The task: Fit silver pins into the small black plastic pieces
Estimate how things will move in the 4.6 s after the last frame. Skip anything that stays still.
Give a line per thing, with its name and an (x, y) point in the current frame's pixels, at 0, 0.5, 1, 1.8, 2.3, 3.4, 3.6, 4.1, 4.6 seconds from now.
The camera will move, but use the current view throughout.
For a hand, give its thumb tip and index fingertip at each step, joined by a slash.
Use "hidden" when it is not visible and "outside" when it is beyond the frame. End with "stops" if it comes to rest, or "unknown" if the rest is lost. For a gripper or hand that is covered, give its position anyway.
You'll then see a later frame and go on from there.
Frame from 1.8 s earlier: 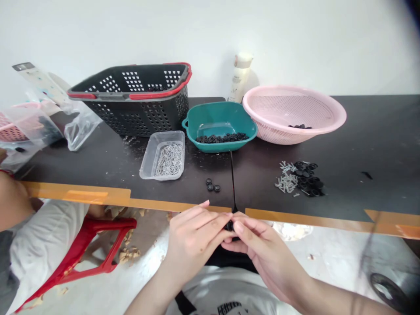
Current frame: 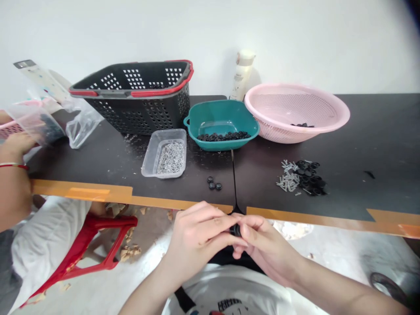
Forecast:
black round plastic assembly: (236, 230) (236, 228) (236, 227) (236, 232) (237, 236) hidden hidden (220, 184) (220, 184)
left hand: (245, 234)/(244, 226) (241, 230)/(243, 221) (242, 229)/(241, 222) (242, 235)/(242, 225) (242, 235)/(246, 229) (220, 181)/(220, 170) (214, 132)/(215, 131) (221, 134)/(219, 131) (238, 128)/(234, 129)
right hand: (239, 225)/(232, 237) (238, 224)/(230, 234) (239, 221)/(227, 231) (237, 228)/(226, 232) (238, 233)/(233, 247) (226, 183)/(223, 179) (221, 181)/(218, 179) (310, 161)/(302, 158) (309, 162)/(311, 162)

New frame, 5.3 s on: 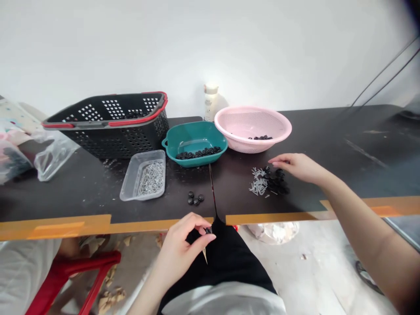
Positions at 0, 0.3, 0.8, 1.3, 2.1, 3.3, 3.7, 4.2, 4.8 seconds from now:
small black plastic piece: (207, 230) (208, 222) (205, 231) (207, 225) (207, 221) (203, 223) (205, 220) (201, 214) (201, 216)
silver pin: hidden (242, 197) (206, 228) (210, 224) (210, 221) (207, 223) (208, 221) (204, 213) hidden
black round plastic cap: hidden hidden hidden hidden hidden hidden (263, 173) (210, 203) (204, 212)
left hand: (211, 232)/(209, 230) (213, 226)/(205, 219) (213, 236)/(201, 229) (210, 228)/(207, 225) (205, 220)/(206, 221) (203, 222)/(203, 223) (206, 220)/(204, 216) (205, 218)/(202, 211) (201, 221)/(201, 214)
right hand: (273, 163)/(269, 164) (244, 192)/(243, 192) (210, 228)/(205, 232) (227, 215)/(221, 206) (267, 165)/(269, 168) (269, 163)/(266, 165) (265, 172)/(255, 168) (213, 199)/(213, 206) (207, 214)/(207, 213)

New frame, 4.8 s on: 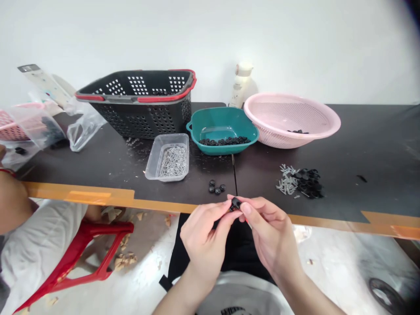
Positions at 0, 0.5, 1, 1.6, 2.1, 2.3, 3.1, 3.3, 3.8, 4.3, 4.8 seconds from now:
small black plastic piece: (233, 207) (232, 208) (232, 211) (231, 225) (231, 221) (229, 220) (231, 227) (232, 227) (235, 229) hidden hidden
black round plastic cap: (236, 203) (236, 205) (236, 207) (237, 231) (235, 225) (233, 223) (236, 230) (237, 229) (238, 231) (235, 227) (233, 221)
left hand: (232, 211)/(235, 204) (234, 212)/(231, 207) (238, 215)/(228, 205) (259, 238)/(234, 225) (230, 221)/(235, 212) (237, 223)/(234, 210) (237, 233)/(240, 217) (239, 233)/(241, 217) (243, 237)/(244, 218) (242, 232)/(244, 214) (237, 226)/(238, 209)
right hand: (239, 205)/(239, 204) (240, 206)/(240, 205) (240, 209)/(237, 207) (239, 233)/(231, 228) (233, 223)/(224, 218) (235, 220)/(222, 216) (233, 229)/(232, 245) (235, 229)/(235, 244) (239, 230)/(236, 243) (235, 224)/(231, 232) (234, 214)/(234, 224)

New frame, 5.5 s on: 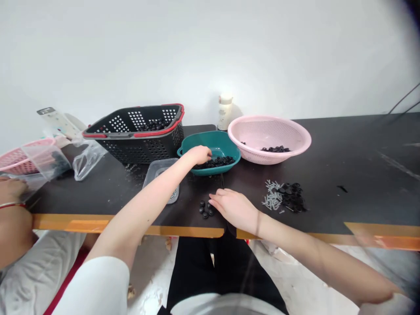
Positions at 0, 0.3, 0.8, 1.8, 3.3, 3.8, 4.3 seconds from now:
small black plastic piece: hidden hidden hidden (225, 246) (222, 237) (231, 233) hidden
silver pin: hidden hidden hidden (241, 243) (225, 238) (236, 232) hidden
black round plastic cap: hidden hidden hidden hidden (296, 176) (244, 223) (230, 226)
left hand: (213, 160)/(211, 157) (222, 158)/(220, 155) (230, 148)/(227, 149) (235, 254)/(224, 244) (224, 239)/(224, 233) (235, 235)/(230, 233) (222, 229)/(220, 238)
right hand: (213, 200)/(212, 201) (253, 196)/(247, 195) (287, 181)/(285, 180) (247, 237)/(251, 236) (279, 179)/(284, 180) (245, 233)/(257, 219) (231, 231)/(247, 226)

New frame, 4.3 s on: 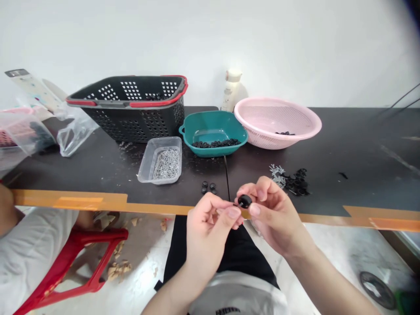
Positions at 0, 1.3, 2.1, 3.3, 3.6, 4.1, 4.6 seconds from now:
small black plastic piece: hidden (227, 196) (229, 195) (228, 200) (229, 205) (233, 206) (234, 211)
black round plastic cap: (245, 201) (231, 193) (233, 192) (231, 202) (235, 209) (239, 211) (240, 215)
left hand: (237, 204)/(231, 215) (222, 181)/(231, 202) (223, 181)/(231, 204) (219, 196)/(223, 212) (217, 195)/(234, 217) (229, 207)/(237, 214) (235, 216)/(248, 209)
right hand: (248, 205)/(263, 202) (233, 203)/(234, 190) (235, 199)/(238, 186) (225, 215)/(228, 196) (232, 218)/(228, 196) (241, 217)/(239, 210) (241, 221)/(243, 204)

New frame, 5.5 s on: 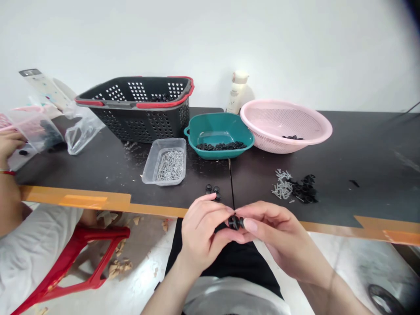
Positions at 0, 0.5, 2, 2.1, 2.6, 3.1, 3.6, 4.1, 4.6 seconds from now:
black round plastic cap: (240, 223) (237, 226) (242, 227) (241, 225) (242, 228) (243, 234) (240, 232) (240, 227) (240, 224)
left hand: (237, 224)/(241, 213) (245, 226)/(239, 218) (255, 239)/(245, 215) (255, 239)/(246, 215) (264, 245)/(248, 217) (253, 240)/(247, 223) (245, 236)/(245, 221) (249, 234)/(249, 217) (250, 228)/(243, 216)
right hand: (243, 222)/(241, 213) (239, 227)/(240, 217) (246, 225)/(233, 222) (246, 226)/(233, 224) (249, 224)/(235, 231) (247, 230)/(237, 235) (241, 224)/(234, 236) (243, 228)/(235, 235) (244, 219)/(243, 244)

